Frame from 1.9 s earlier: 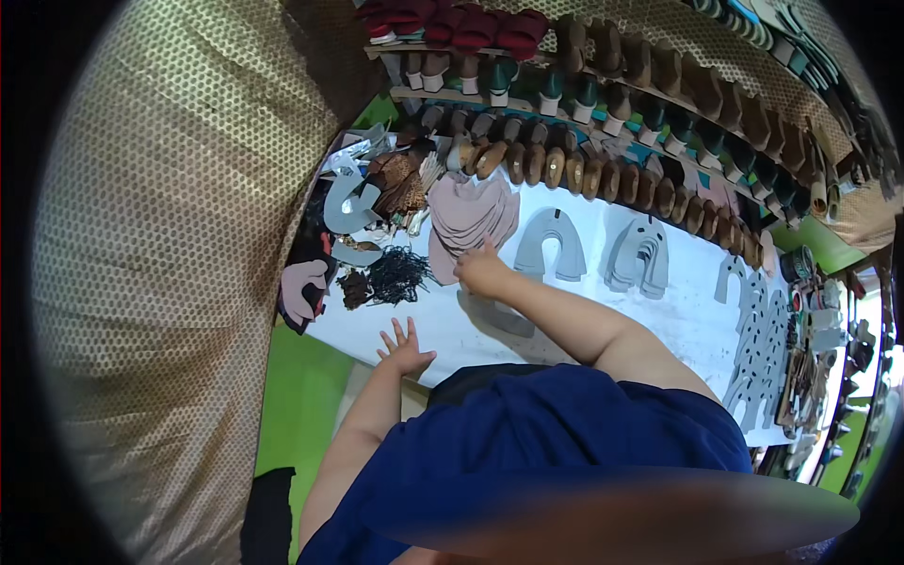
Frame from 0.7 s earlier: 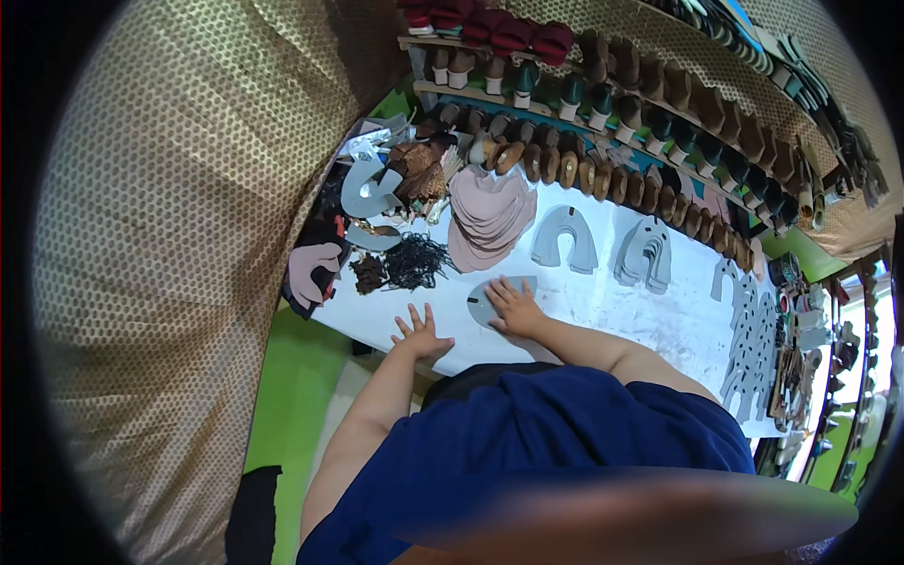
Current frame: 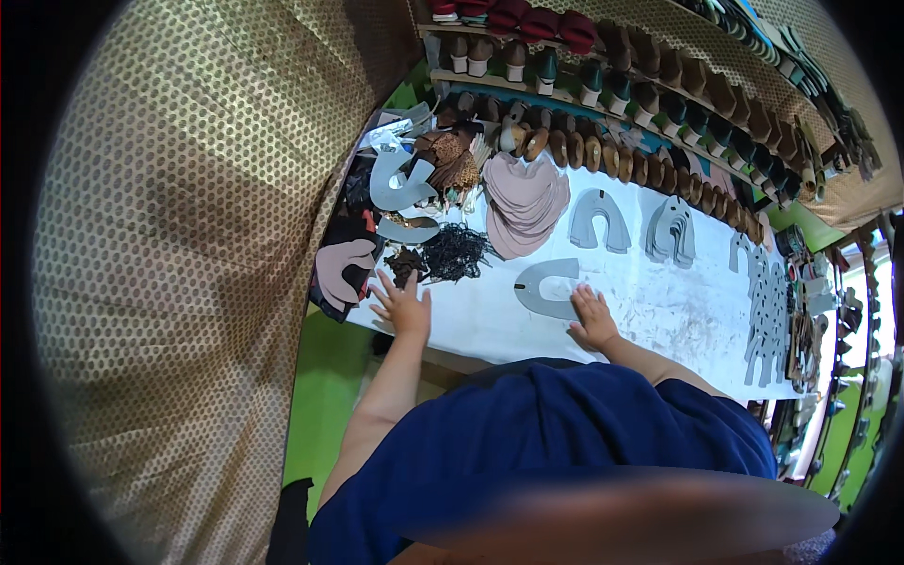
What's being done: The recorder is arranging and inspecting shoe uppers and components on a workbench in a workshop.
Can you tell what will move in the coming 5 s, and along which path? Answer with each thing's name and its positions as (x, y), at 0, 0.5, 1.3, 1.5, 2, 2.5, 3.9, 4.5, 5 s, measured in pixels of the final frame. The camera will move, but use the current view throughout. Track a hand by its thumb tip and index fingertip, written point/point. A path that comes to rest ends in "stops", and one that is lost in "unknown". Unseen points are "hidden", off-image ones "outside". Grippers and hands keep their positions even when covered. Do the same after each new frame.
grey U-shaped shoe upper: (531, 287) (531, 287) (531, 287) (531, 287) (531, 287) (531, 287) (547, 277) stops
small dark strap: hidden hidden (496, 275) (512, 284) (536, 280) (533, 282) (524, 286) hidden hidden
left hand: (427, 294)/(413, 271) (428, 281)/(429, 276) (494, 277)/(497, 275) (507, 286)/(508, 283) (529, 328)/(523, 286) unknown
right hand: (571, 326)/(575, 292) (572, 326)/(577, 293) (494, 286)/(496, 270) (518, 288)/(518, 279) (540, 284)/(539, 281) (535, 280)/(536, 277) (540, 301)/(531, 285) (540, 301)/(536, 289) (546, 294)/(539, 279)

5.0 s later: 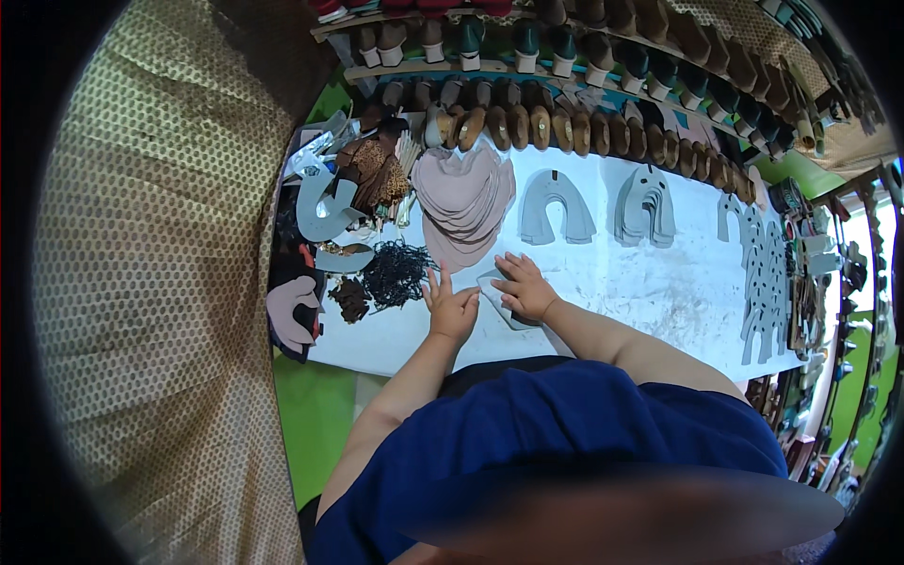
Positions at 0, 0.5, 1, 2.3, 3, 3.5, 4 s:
grey U-shaped shoe upper: (490, 290) (491, 288) (490, 286) (488, 289) (476, 307) stops
left hand: (477, 298)/(479, 289) (481, 294)/(478, 293) (479, 294)/(478, 294) (473, 297)/(471, 299) (467, 296)/(463, 275) (481, 316)/(483, 288) (417, 319)/(400, 290)
right hand: (503, 299)/(494, 283) (501, 299)/(496, 283) (500, 300)/(495, 283) (503, 295)/(492, 278) (505, 286)/(499, 261) stops

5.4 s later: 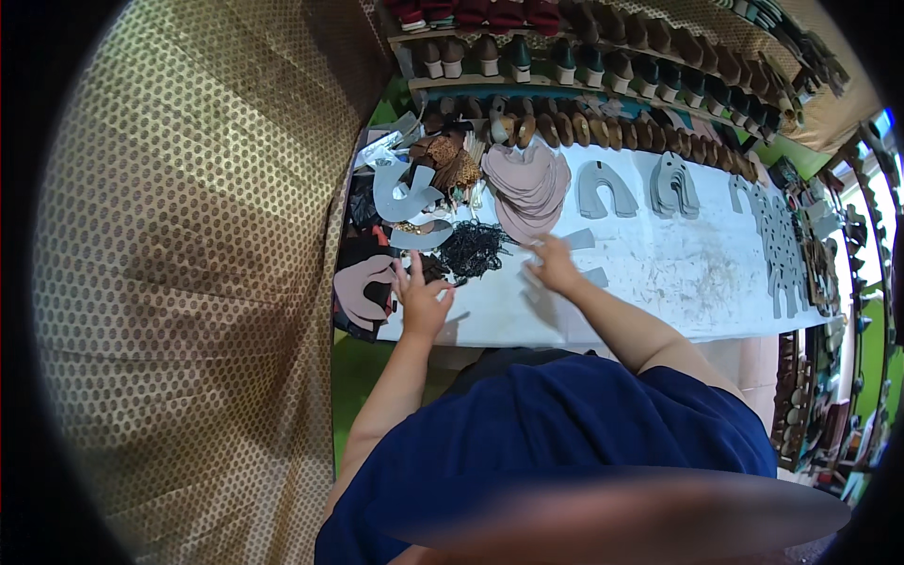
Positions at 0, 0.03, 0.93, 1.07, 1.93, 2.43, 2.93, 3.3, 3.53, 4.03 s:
small dark strap: (459, 284) (466, 285) (560, 275) (560, 276) (559, 275) (556, 273) (558, 273) (563, 275) (563, 281) (564, 287)
left hand: (451, 292)/(448, 288) (457, 293)/(455, 289) (535, 300)/(537, 271) (541, 311)/(546, 280) (548, 308)/(554, 279) (546, 285)/(538, 278) (554, 284)/(549, 283) (552, 283)/(549, 283) (548, 282)/(548, 281) (549, 279)/(549, 274)
right hand: (528, 267)/(524, 248) (519, 275)/(515, 257) (561, 278)/(564, 278) (560, 280)/(563, 279) (560, 283)/(561, 280) (566, 300)/(558, 279) (565, 302)/(558, 280) (566, 299)/(559, 280) (567, 297)/(562, 277) (567, 298)/(564, 285)

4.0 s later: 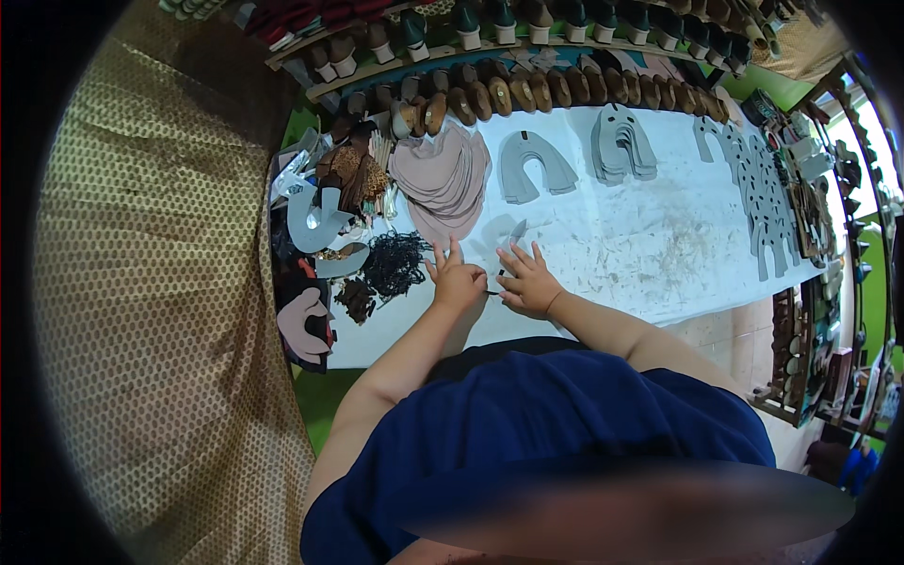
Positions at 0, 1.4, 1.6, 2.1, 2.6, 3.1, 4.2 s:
small dark strap: (492, 292) (479, 271) (477, 271) (484, 273) stops
left hand: (483, 278)/(483, 272) (468, 273)/(469, 272) (468, 274)/(467, 271) (468, 273)/(464, 264) (456, 264)/(445, 238) (487, 298)/(483, 261) (429, 321)/(410, 292)
right hand: (503, 298)/(500, 281) (513, 282)/(500, 254) (513, 282)/(500, 254) (513, 282)/(500, 254) (508, 285)/(501, 255) (510, 289)/(502, 276) (473, 261)/(456, 253)

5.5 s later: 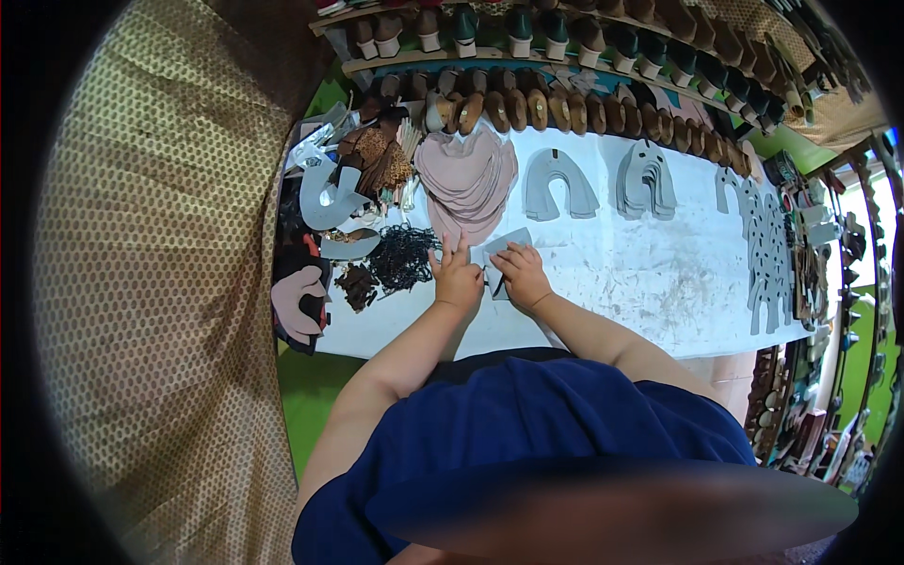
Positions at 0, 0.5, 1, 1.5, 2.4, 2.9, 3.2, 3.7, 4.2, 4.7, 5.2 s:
left hand: (482, 275)/(477, 276) (476, 280)/(473, 280) (492, 300)/(487, 263) (437, 324)/(423, 287) unknown
right hand: (506, 277)/(492, 255) (510, 271)/(498, 244) (505, 268)/(503, 242) (496, 276)/(490, 249) (500, 244)/(499, 244) (505, 266)/(496, 247) (496, 275)/(495, 251) (510, 281)/(503, 267) (528, 287)/(514, 275) (525, 293)/(501, 276) (497, 289)/(478, 264)

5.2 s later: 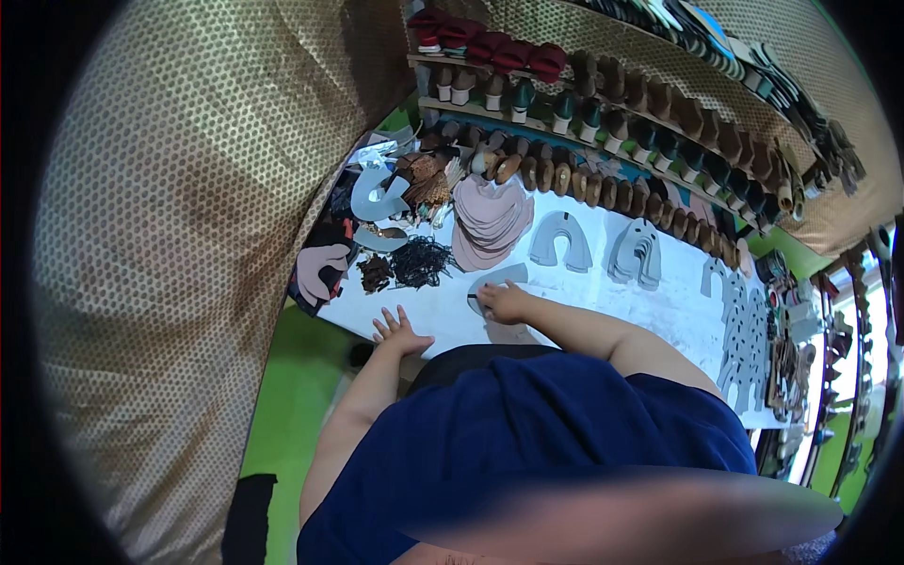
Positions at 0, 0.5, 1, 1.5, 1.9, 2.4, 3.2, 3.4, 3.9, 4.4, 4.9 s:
grey U-shaped shoe upper: (479, 292) (479, 292) (479, 292) (479, 292) (479, 292) (490, 301) (651, 232) (644, 233) (633, 231) (644, 228) (644, 228)
grey U-shaped shoe upper: (562, 223) (562, 223) (562, 223) (562, 223) (562, 223) (562, 223) (562, 223) (562, 223) (562, 223) (563, 224) (600, 248)
right hand: (490, 315)/(480, 292) (490, 311)/(482, 295) (489, 320)/(479, 303) (481, 318)/(479, 304) (494, 320)/(494, 316) (481, 299)/(478, 298) (652, 237)/(651, 233) (650, 233)/(649, 229) (636, 215)/(639, 208) (568, 227)/(568, 223) (592, 260)/(584, 254)

